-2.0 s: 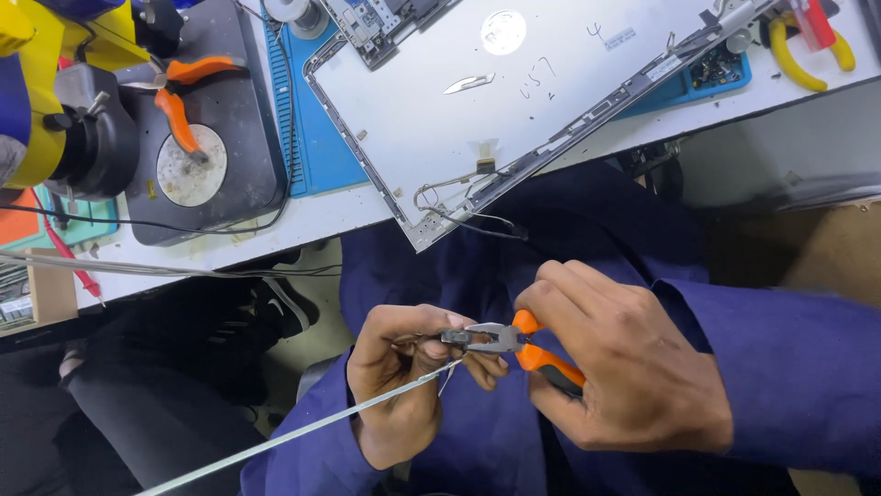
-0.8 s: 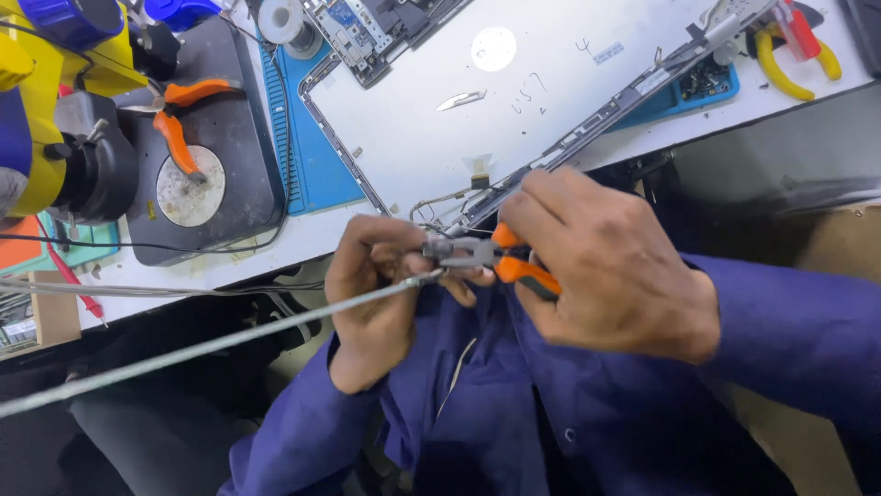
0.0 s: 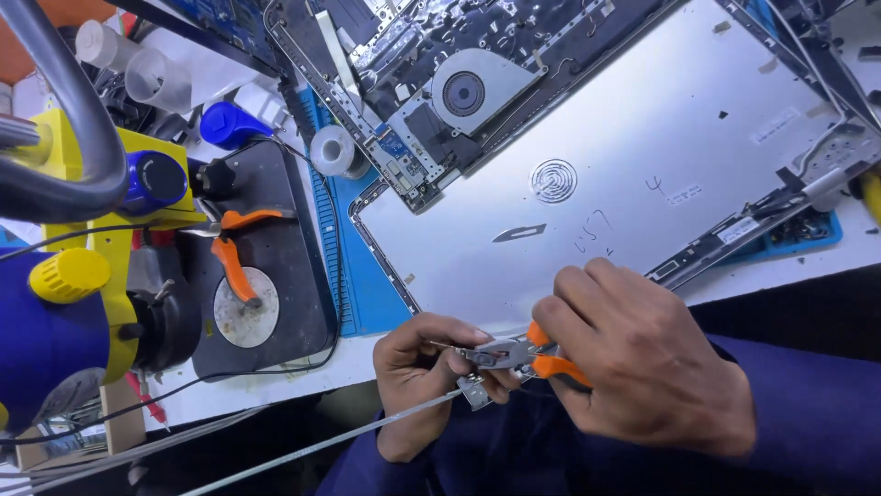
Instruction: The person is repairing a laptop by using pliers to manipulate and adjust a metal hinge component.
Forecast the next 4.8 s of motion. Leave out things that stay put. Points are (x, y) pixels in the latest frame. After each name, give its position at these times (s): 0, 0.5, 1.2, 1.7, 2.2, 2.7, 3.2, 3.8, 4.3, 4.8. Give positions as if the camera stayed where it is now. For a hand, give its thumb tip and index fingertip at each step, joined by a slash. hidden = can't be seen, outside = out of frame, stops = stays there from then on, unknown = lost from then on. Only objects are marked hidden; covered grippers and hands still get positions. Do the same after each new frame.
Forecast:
metal laptop hinge with long rail: (424, 406) (443, 420) (457, 428) (453, 424) (451, 425) (451, 427) (450, 421) (446, 427) (448, 424) (473, 429)
left hand: (465, 359)/(483, 337) (466, 370)/(488, 346) (467, 373)/(471, 346) (466, 370)/(479, 344) (464, 371)/(480, 344) (467, 371)/(486, 347) (457, 362)/(492, 348) (455, 363)/(494, 355) (461, 363)/(500, 347) (456, 374)/(476, 351)
right hand: (552, 351)/(561, 337) (553, 347)/(560, 333) (553, 345)/(559, 327) (541, 355)/(561, 328) (541, 357)/(561, 331) (547, 355)/(564, 335) (542, 355)/(565, 339) (561, 357)/(561, 339) (554, 367)/(562, 339) (550, 381)/(559, 347)

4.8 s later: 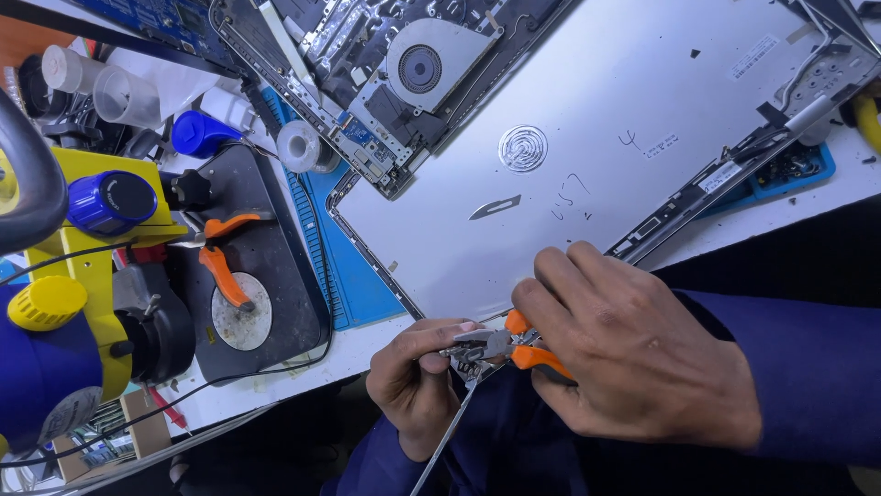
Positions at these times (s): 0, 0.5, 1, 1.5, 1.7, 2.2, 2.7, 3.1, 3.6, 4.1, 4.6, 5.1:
orange and black combination pliers: (504, 343) (504, 344) (508, 332) (500, 332) (501, 331) (498, 339) (507, 333) (507, 344) (512, 343) (515, 351) stops
metal laptop hinge with long rail: (458, 413) (442, 417) (438, 406) (432, 397) (428, 396) (412, 397) (431, 398) (431, 406) (418, 403) (419, 413) (398, 399) (410, 409)
left hand: (435, 361)/(458, 336) (438, 351)/(467, 334) (465, 370)/(455, 313) (451, 353)/(468, 329) (451, 352)/(470, 332) (448, 356)/(467, 342) (434, 351)/(484, 336) (447, 354)/(503, 346) (430, 352)/(479, 341) (437, 353)/(494, 357) stops
right hand: (535, 358)/(539, 323) (532, 350)/(544, 323) (532, 347)/(544, 311) (528, 345)/(536, 313) (515, 339)/(538, 313) (513, 339)/(539, 316) (534, 355)/(539, 313) (533, 362)/(540, 324) (544, 379)/(535, 324) (550, 379)/(544, 335) stops

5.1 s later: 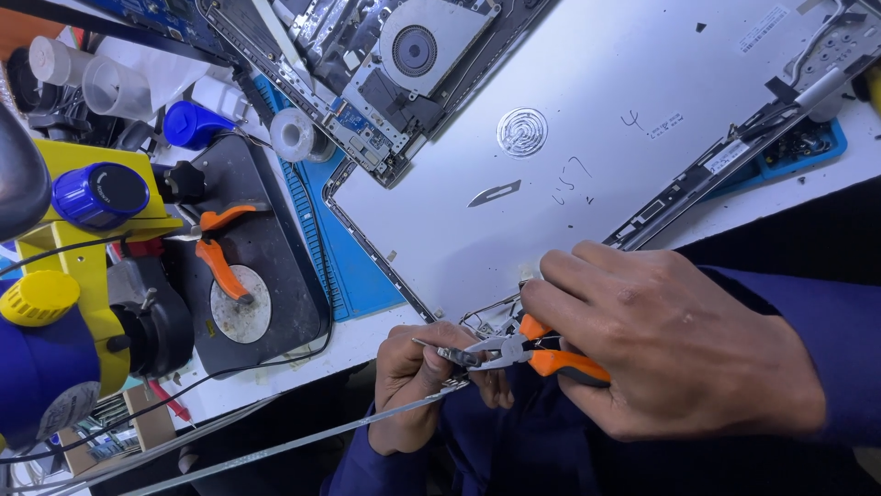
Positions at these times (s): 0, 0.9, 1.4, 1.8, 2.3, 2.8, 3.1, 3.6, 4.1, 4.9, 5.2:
metal laptop hinge with long rail: (410, 405) (444, 414) (448, 419) (443, 419) (443, 415) (449, 421) (456, 421) (441, 412) (451, 422) (462, 431) (462, 430)
left hand: (439, 347)/(488, 353) (439, 352)/(479, 327) (441, 353)/(488, 333) (439, 354)/(489, 334) (441, 350)/(496, 338) (444, 356)/(492, 335) (449, 353)/(493, 337) (444, 343)/(488, 326) (441, 352)/(482, 331) (459, 378)/(490, 355) (457, 369)/(490, 352)
right hand: (553, 369)/(546, 322) (545, 372)/(553, 325) (551, 362)/(536, 305) (545, 361)/(540, 314) (551, 367)/(538, 308) (542, 365)/(544, 312) (544, 362)/(546, 312) (552, 344)/(544, 305) (540, 360)/(537, 315) (533, 369)/(538, 329) (537, 372)/(544, 334)

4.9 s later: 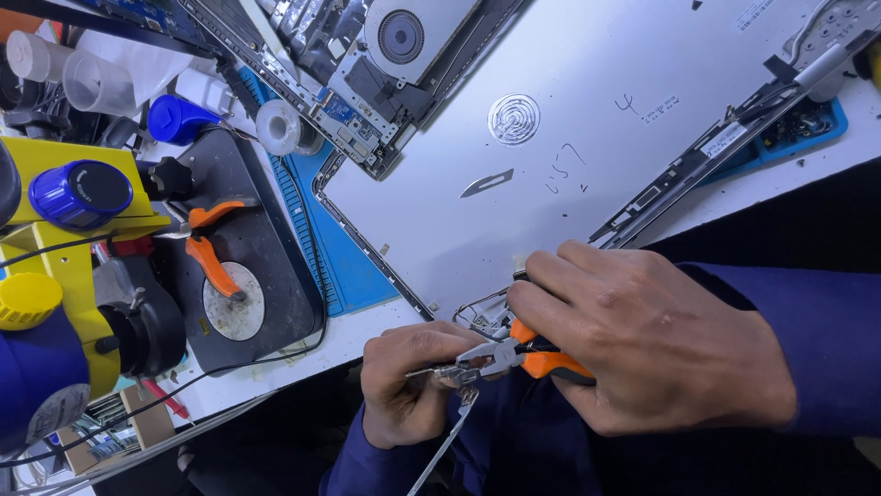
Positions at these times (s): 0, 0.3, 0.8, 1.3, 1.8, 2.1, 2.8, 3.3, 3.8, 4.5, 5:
metal laptop hinge with long rail: (456, 428) (455, 427) (457, 433) (458, 430) (454, 425) (440, 433) (460, 443) (454, 443) (442, 442) (444, 437) (459, 437)
left hand: (451, 376)/(483, 351) (449, 366)/(483, 347) (450, 384)/(478, 353) (450, 361)/(472, 343) (455, 349)/(469, 338) (456, 362)/(476, 348) (453, 367)/(475, 347) (453, 368)/(473, 350) (461, 367)/(476, 352) (442, 360)/(468, 346) (446, 355)/(474, 343)

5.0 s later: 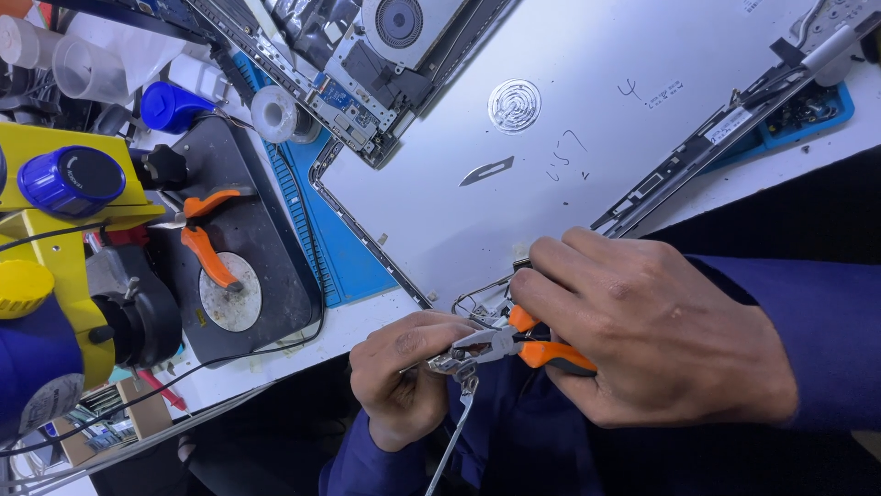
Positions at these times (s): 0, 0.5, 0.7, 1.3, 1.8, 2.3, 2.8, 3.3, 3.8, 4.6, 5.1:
orange and black combination pliers: (509, 340) (508, 323) (508, 334) (506, 332) (505, 332) (503, 335) (504, 329) (511, 318) (511, 318) (514, 321) (521, 313)
metal laptop hinge with long rail: (458, 426) (438, 419) (448, 420) (446, 424) (448, 423) (448, 422) (453, 417) (470, 408) (465, 406) (447, 409) (467, 413)
left hand: (445, 344)/(473, 332) (441, 347)/(463, 327) (445, 347)/(466, 331) (443, 352)/(467, 326) (434, 343)/(465, 329) (439, 338)/(460, 326) (441, 342)/(461, 324) (449, 332)/(465, 316) (450, 340)/(468, 316) (439, 347)/(460, 320) (437, 355)/(467, 323)
right hand: (529, 355)/(535, 311) (537, 340)/(536, 304) (525, 348)/(528, 305) (514, 346)/(531, 303) (510, 356)/(521, 308) (510, 349)/(518, 310) (513, 346)/(521, 311) (526, 317)/(532, 299) (528, 316)/(532, 294) (530, 341)/(526, 297) (526, 335)/(505, 272)

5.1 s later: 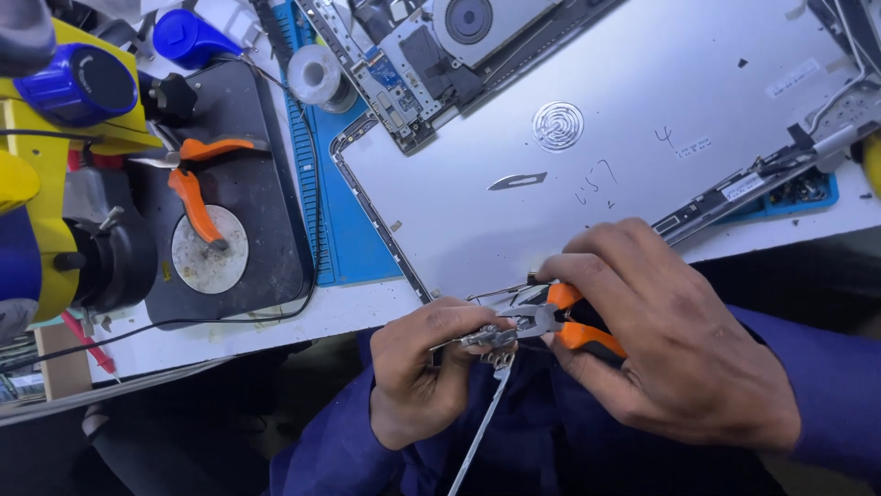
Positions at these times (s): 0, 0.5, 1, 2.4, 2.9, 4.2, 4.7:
metal laptop hinge with long rail: (493, 406) (489, 385) (493, 388) (510, 385) stops
left hand: (474, 343)/(499, 319) (481, 325)/(499, 305) (485, 322)/(502, 309) (491, 326)/(516, 308) (500, 327)/(523, 315) (489, 319)/(510, 309) (492, 323)/(508, 306)
right hand: (550, 341)/(543, 276) (550, 339)/(556, 309) (563, 334)/(562, 310) (560, 318)/(565, 300) (560, 319)/(561, 295) (554, 329)/(558, 307) (537, 331)/(543, 308)

